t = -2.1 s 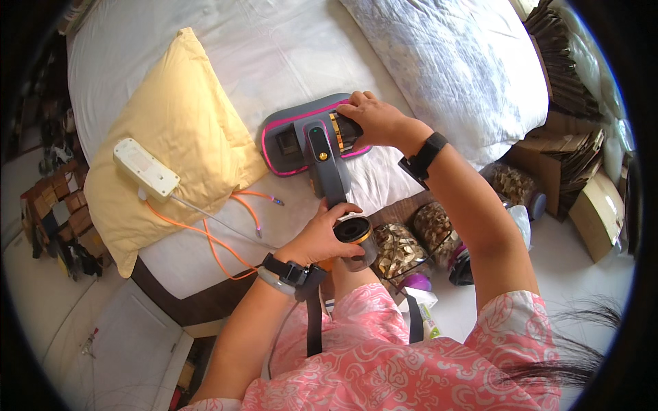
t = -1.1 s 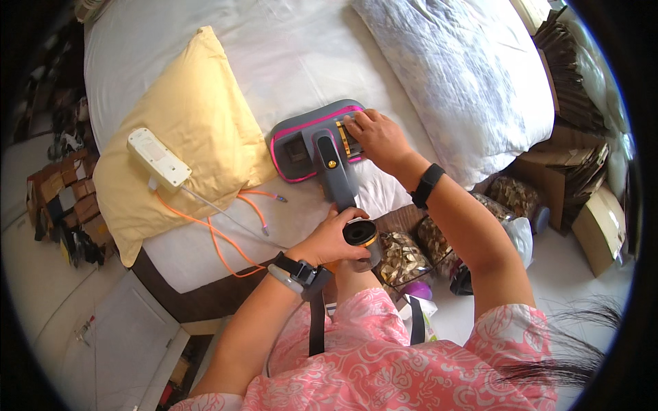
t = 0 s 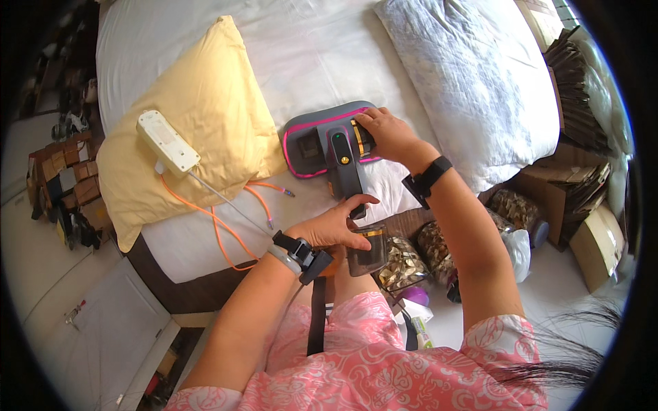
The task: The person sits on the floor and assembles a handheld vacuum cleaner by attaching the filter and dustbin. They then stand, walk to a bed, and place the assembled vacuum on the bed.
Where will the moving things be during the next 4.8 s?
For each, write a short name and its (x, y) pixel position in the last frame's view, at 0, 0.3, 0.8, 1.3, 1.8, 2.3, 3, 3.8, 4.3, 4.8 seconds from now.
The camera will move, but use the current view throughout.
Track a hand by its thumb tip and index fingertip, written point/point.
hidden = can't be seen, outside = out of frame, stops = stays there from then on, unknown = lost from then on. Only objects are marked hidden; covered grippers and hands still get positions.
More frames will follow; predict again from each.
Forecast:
clear dust cup with gold ring: (367, 251) (362, 253) (358, 252) (317, 225) (302, 150) (291, 150) (302, 156) (305, 154) stops
left hand: (367, 250)/(376, 202) (361, 253)/(371, 210) (359, 254)/(369, 210) (318, 239)/(313, 190) (311, 170)/(293, 131) (303, 169)/(275, 137) (311, 170)/(284, 141) (304, 177)/(293, 139) (303, 173)/(290, 130) (306, 175)/(296, 135)
right hand: (373, 147)/(356, 118) (371, 151)/(353, 123) (368, 157)/(356, 122) (358, 187)/(374, 156) (328, 188)/(336, 186) (331, 189)/(337, 185) (334, 187)/(337, 182) (334, 187)/(336, 183) (334, 189)/(336, 182) (339, 192)/(340, 183)

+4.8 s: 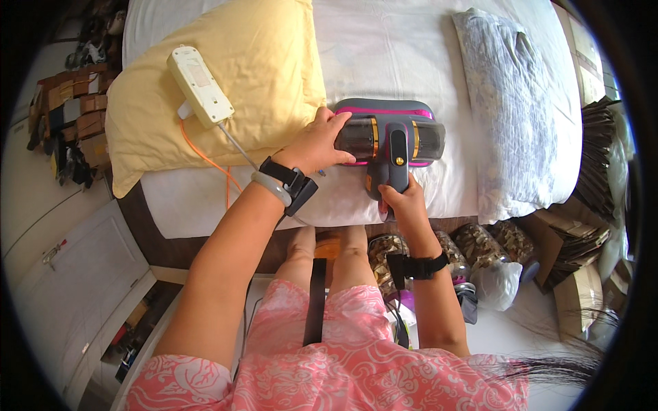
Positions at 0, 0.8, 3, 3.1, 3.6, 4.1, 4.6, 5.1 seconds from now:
gray and pink handheld vacuum: (394, 142) (397, 147) (374, 147) stops
clear dust cup with gold ring: (428, 141) (430, 147) (406, 157) stops
left hand: (348, 159)/(348, 115) (351, 165)/(357, 125) (348, 143)/(380, 122) stops
right hand: (380, 185)/(381, 177) (381, 185)/(382, 181) (403, 167)/(408, 145) (403, 166)/(408, 146) (406, 160)/(406, 142) (400, 162)/(408, 140) (395, 171)/(404, 136) (400, 166)/(407, 136)

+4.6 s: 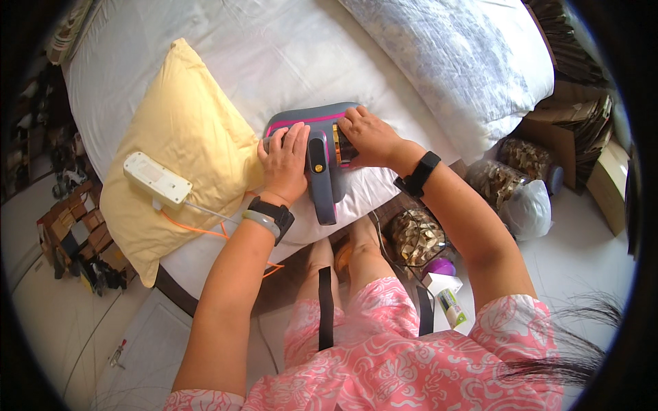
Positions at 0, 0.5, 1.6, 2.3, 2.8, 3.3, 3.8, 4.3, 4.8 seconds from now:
left hand: (294, 161)/(306, 126) (296, 161)/(307, 129) (283, 174)/(283, 135) (284, 174)/(284, 137) (285, 174)/(282, 136) (290, 173)/(286, 131) (288, 168)/(289, 130) (290, 170)/(287, 130) (287, 172)/(282, 132)
right hand: (351, 161)/(339, 125) (349, 155)/(336, 126) (362, 157)/(349, 125) (366, 162)/(352, 126) (369, 164)/(357, 127) (362, 162)/(354, 123) (364, 163)/(349, 119) (356, 162)/(349, 125) (352, 163)/(346, 127)

